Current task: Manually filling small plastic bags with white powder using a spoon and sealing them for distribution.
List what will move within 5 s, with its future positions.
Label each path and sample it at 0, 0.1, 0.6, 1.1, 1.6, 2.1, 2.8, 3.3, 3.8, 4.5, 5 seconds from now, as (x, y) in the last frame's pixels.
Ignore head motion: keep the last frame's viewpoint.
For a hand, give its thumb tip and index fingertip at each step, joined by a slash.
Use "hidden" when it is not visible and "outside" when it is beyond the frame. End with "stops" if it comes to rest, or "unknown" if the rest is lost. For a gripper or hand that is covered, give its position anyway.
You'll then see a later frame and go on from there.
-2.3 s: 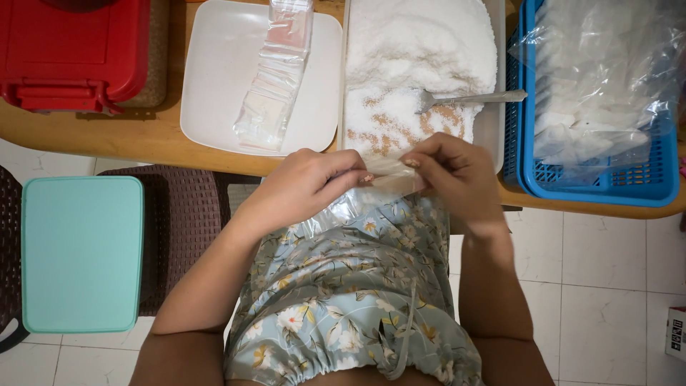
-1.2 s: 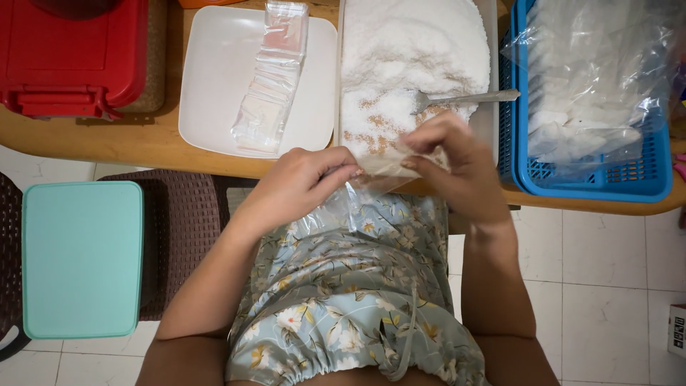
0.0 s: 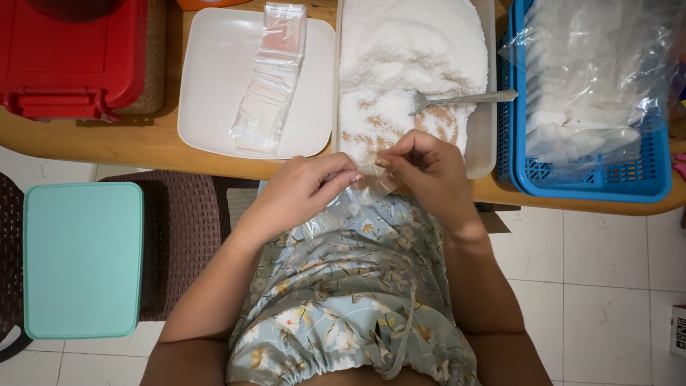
small clear plastic bag: (356, 193) (354, 194) (359, 185) (355, 193) (357, 192) (359, 185) (377, 182) (381, 186) (379, 186) (387, 176) (384, 182)
left hand: (356, 173)/(355, 183) (355, 173)/(354, 183) (354, 171)/(355, 183) (353, 174)/(354, 185) (356, 173)/(357, 183) (356, 178)/(359, 179) (370, 175)/(374, 192) (371, 182)/(377, 192) (370, 182)/(375, 192) (368, 186)/(385, 182) (374, 196)/(371, 193)
right hand: (382, 158)/(382, 158) (377, 156)/(387, 165) (403, 161)/(395, 118) (384, 158)/(376, 159) (380, 165)/(374, 156) (390, 157)/(378, 153) (383, 158)/(379, 165) (380, 165)/(388, 175) (381, 165)/(381, 163) (399, 154)/(401, 150) (408, 151)/(415, 150)

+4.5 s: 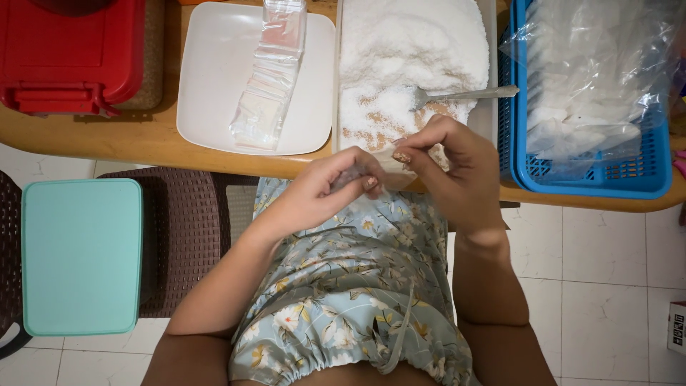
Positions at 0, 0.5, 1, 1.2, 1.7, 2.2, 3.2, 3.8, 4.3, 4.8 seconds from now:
small clear plastic bag: (388, 172) (385, 177) (385, 177) (382, 179) (377, 173) (361, 115) (371, 128) (368, 120) (365, 112) (360, 111)
left hand: (369, 182)/(386, 178) (374, 192)/(372, 189) (365, 184)/(370, 193) (364, 195)/(363, 192) (346, 184)/(348, 187) (285, 122)/(285, 124) (387, 134)/(363, 109) (384, 107)/(363, 108) (378, 108)/(366, 98) (348, 115)/(350, 97)
right hand: (400, 149)/(402, 145) (409, 147)/(416, 145) (425, 150)/(428, 151) (421, 162)/(424, 155) (424, 154)/(429, 159) (442, 113)/(442, 112) (394, 107)/(382, 103) (375, 124)/(378, 116) (373, 126)/(365, 117) (378, 117)/(375, 119)

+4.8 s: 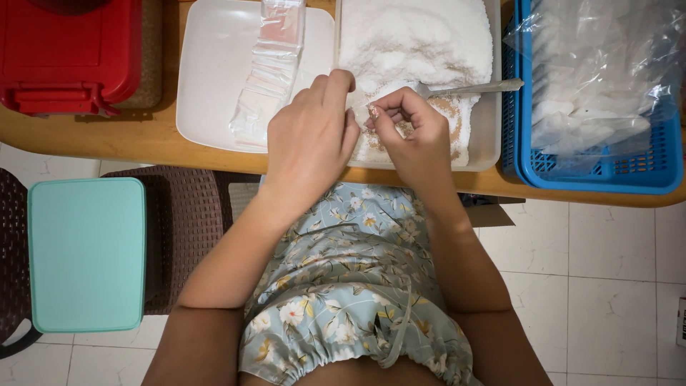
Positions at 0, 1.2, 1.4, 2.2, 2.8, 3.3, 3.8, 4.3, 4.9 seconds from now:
small clear plastic bag: (358, 107) (332, 77) (332, 78) (336, 83) (343, 88) (346, 94) (324, 75) (353, 91) (335, 69)
metal spoon: (466, 89) (466, 89) (466, 89) (466, 89) (466, 89) (468, 90) (466, 93) (446, 102) (483, 107)
left hand: (346, 112)/(347, 94) (358, 106)/(355, 97) (348, 114)/(349, 104) (345, 110)/(344, 107) (350, 109)/(346, 113) (352, 92)/(354, 89) (327, 77)/(334, 71) (359, 88)/(362, 88) (343, 68)/(347, 66)
right hand: (376, 113)/(374, 116) (363, 118)/(371, 138) (362, 119)/(373, 131) (363, 117)/(375, 129) (371, 113)/(377, 127) (490, 99)/(527, 76) (487, 98)/(514, 86) (464, 106)/(459, 102) (502, 117)/(496, 117)

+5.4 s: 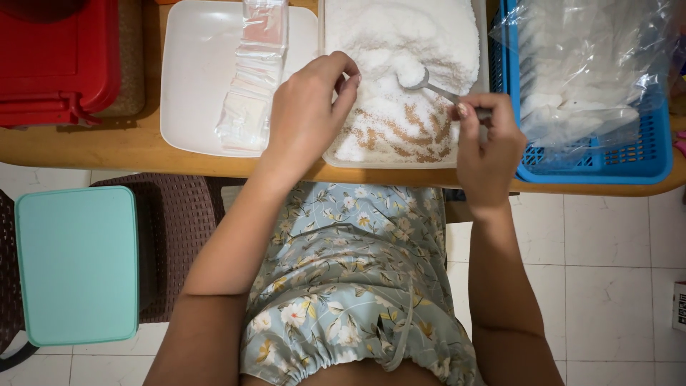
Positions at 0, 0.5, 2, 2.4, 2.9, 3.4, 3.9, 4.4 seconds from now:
small clear plastic bag: (343, 81) (350, 80) (351, 86) (351, 90) (306, 76) (321, 78) stops
metal spoon: (447, 94) (456, 123) (405, 110) (410, 101) (350, 81) (455, 78) (454, 108) (446, 100)
left hand: (352, 80)/(352, 81) (358, 77)/(358, 77) (357, 73)/(358, 73) (358, 79)/(357, 83) (307, 56)/(309, 68) (326, 71)/(323, 77) (328, 74)/(326, 78) (330, 76)/(328, 78)
right hand: (470, 107)/(464, 104) (509, 143)/(500, 139) (434, 123)/(425, 120) (436, 105)/(430, 103) (372, 87)/(355, 73) (504, 72)/(491, 68) (465, 108)/(461, 108) (471, 106)/(464, 101)

